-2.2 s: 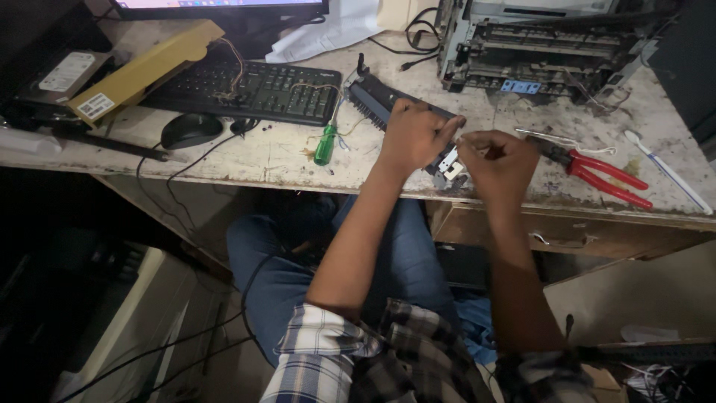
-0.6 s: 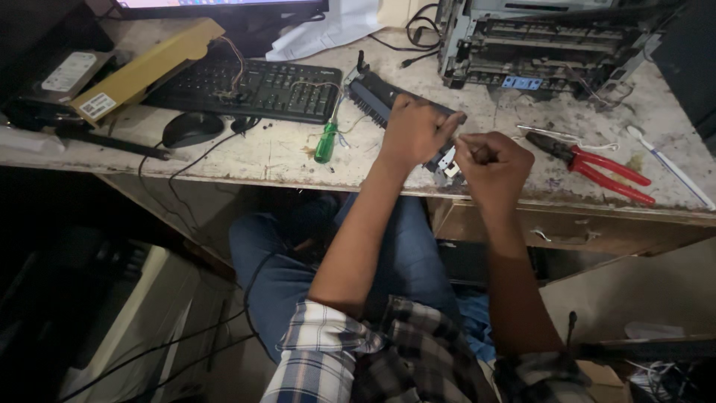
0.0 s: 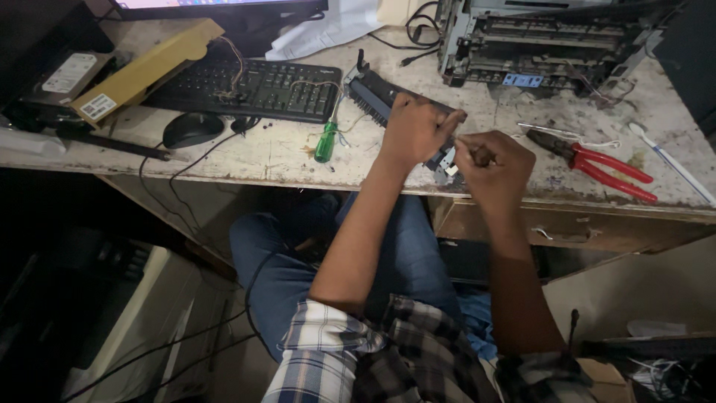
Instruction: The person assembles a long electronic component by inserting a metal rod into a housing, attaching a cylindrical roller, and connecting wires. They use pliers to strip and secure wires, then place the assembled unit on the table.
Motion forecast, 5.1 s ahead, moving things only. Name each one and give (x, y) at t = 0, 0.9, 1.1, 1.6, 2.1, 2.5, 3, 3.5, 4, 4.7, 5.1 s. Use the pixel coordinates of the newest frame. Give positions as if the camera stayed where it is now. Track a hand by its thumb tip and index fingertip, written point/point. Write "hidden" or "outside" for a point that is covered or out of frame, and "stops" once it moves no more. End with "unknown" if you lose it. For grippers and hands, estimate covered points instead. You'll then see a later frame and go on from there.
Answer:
long black printer roller assembly with white wires: (403, 119) (404, 119) (403, 119) (403, 120) (406, 121) (407, 122) (408, 123) (411, 123) (425, 118) (424, 118) (431, 110)
left hand: (463, 116)/(440, 131) (456, 118)/(443, 127) (454, 117)/(444, 127) (460, 124)/(454, 127) (447, 109)/(448, 111) (441, 166)/(446, 138) (449, 199)/(458, 151) (448, 202)/(454, 152) (436, 142)/(442, 95) (426, 148)/(443, 88) (430, 145)/(442, 59)
right hand: (459, 144)/(465, 137) (464, 146)/(470, 143) (464, 148)/(466, 139) (459, 149)/(467, 144) (472, 149)/(472, 135) (481, 161)/(470, 143) (471, 177)/(470, 141) (464, 179)/(468, 146) (443, 155)/(468, 109) (506, 183)/(529, 165) (555, 166)/(563, 153)

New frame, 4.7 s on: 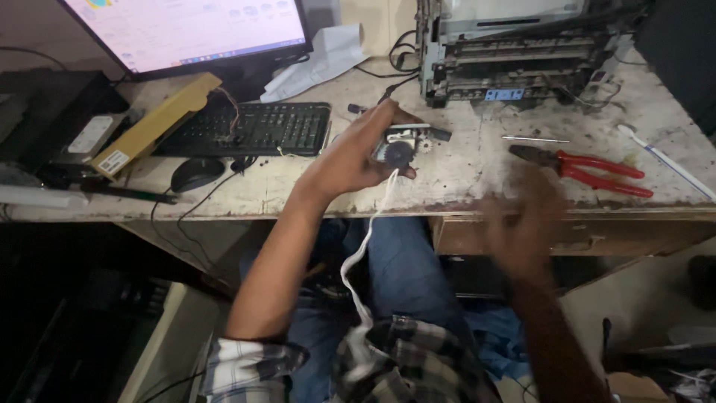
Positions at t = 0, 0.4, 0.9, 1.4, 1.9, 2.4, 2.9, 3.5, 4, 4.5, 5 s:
long black printer roller assembly with white wires: (397, 143) (403, 135) (398, 133) (397, 144) (398, 143) (392, 143) (407, 143) (406, 113) (414, 115) (407, 107) (407, 110)
red-handled pliers: (572, 166) (569, 169) (501, 166) (547, 180) (694, 150) (475, 212) (461, 208) (478, 217) (473, 206) (471, 210) (463, 206)
left hand: (404, 171)/(411, 114) (409, 167)/(405, 88) (412, 163)/(410, 106) (405, 169)/(408, 120) (404, 171)/(411, 118) (404, 171)/(404, 105) (420, 179)/(425, 116) (432, 155)/(451, 139) (420, 163)/(455, 116) (426, 162)/(455, 139) (415, 163)/(443, 131)
right hand: (488, 197)/(506, 178) (545, 173)/(553, 159) (511, 146)/(501, 141) (548, 159)/(537, 148) outside (469, 234)/(464, 217) (454, 224)/(459, 196) (464, 228)/(461, 211) (460, 212)/(474, 183) (457, 215)/(471, 185) (448, 217)/(471, 187)

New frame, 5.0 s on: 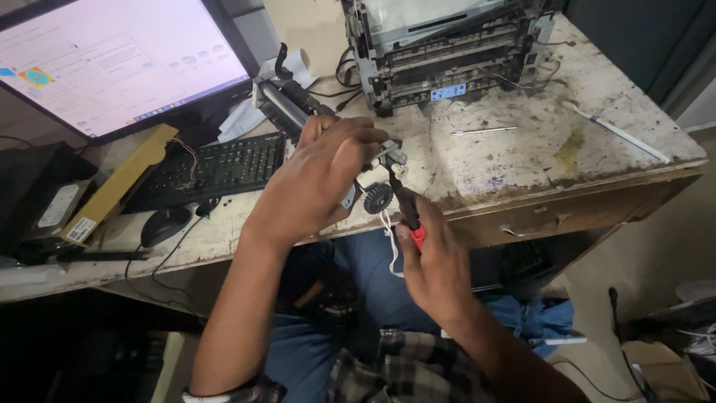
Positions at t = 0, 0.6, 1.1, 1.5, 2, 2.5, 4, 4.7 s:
long black printer roller assembly with white wires: (327, 139) (320, 133) (327, 144) (334, 151) (333, 155) (340, 159) (336, 150) (332, 134)
red-handled pliers: (411, 216) (407, 217) (408, 218) (405, 217) (401, 216) (398, 216) (419, 200) (475, 138)
left hand: (350, 186)/(362, 154) (350, 170)/(356, 154) (347, 185)/(361, 144) (341, 191)/(351, 137) (342, 192)/(343, 131) (355, 185)/(341, 122) (370, 177)/(336, 120) (369, 168)/(336, 116)
right hand: (402, 228)/(418, 195) (398, 228)/(415, 195) (400, 226)/(411, 196) (399, 228)/(407, 197) (394, 225)/(400, 196) (389, 222)/(391, 195) (427, 226)/(422, 178) (450, 154)/(465, 135)

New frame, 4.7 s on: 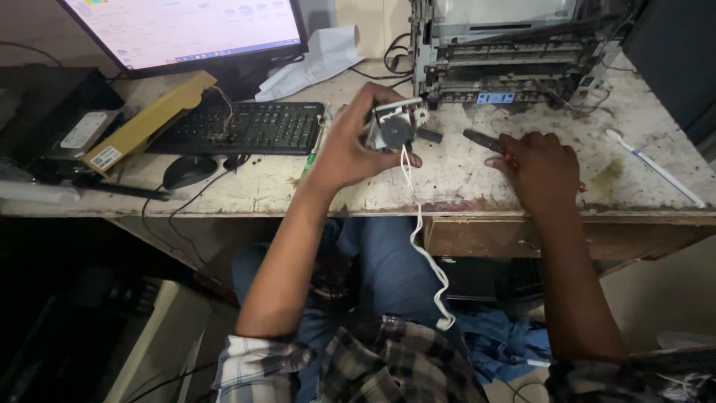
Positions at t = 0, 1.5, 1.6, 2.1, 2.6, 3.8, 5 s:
long black printer roller assembly with white wires: (393, 123) (380, 121) (382, 125) (414, 157) (424, 153) (411, 148) (413, 147)
red-handled pliers: (515, 157) (459, 157) (467, 144) (525, 143) (525, 146) (536, 142) (536, 142)
left hand: (421, 164)/(402, 106) (412, 155)/(387, 101) (414, 159)/(393, 106) (466, 193)/(491, 176) (500, 199)/(509, 152) (371, 160)/(344, 121) (372, 162)/(345, 123)
right hand: (488, 166)/(507, 151) (467, 167)/(463, 141) (480, 159)/(475, 138) (511, 147)/(523, 136) (514, 144)/(509, 131) (498, 170)/(496, 152) (498, 160)/(496, 149)

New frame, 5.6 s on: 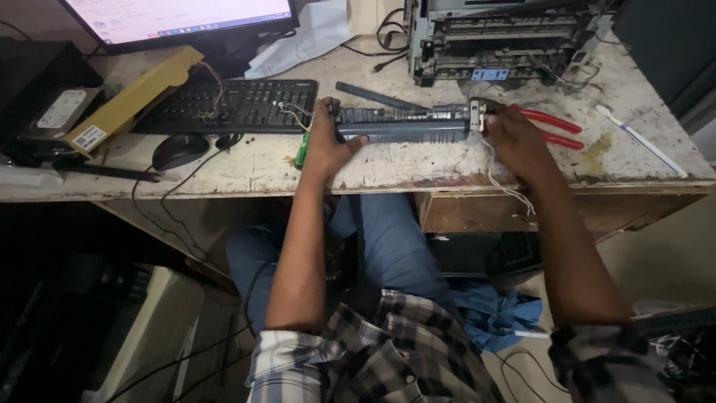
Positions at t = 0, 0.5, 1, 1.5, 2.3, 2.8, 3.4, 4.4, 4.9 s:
long black printer roller assembly with white wires: (406, 124) (406, 124) (405, 121) (404, 123) (403, 120) (417, 123) (417, 109) (424, 117) (417, 124)
right hand: (490, 120)/(492, 124) (487, 120)/(487, 119) (489, 130)/(488, 111) (486, 136)/(485, 110) (491, 127)/(492, 118) (510, 112)/(500, 134) (498, 124)/(497, 115) (528, 103)/(511, 122) (506, 118)/(507, 132)

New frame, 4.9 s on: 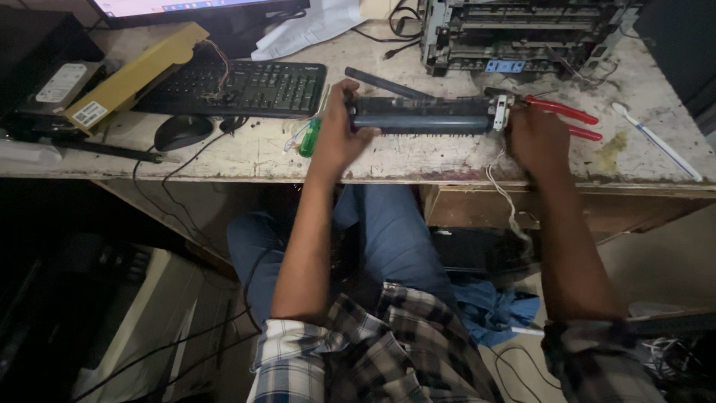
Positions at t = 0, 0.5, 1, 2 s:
right hand: (517, 113)/(517, 128) (502, 167)/(489, 166) (361, 379)/(355, 378) (479, 364)/(463, 383)

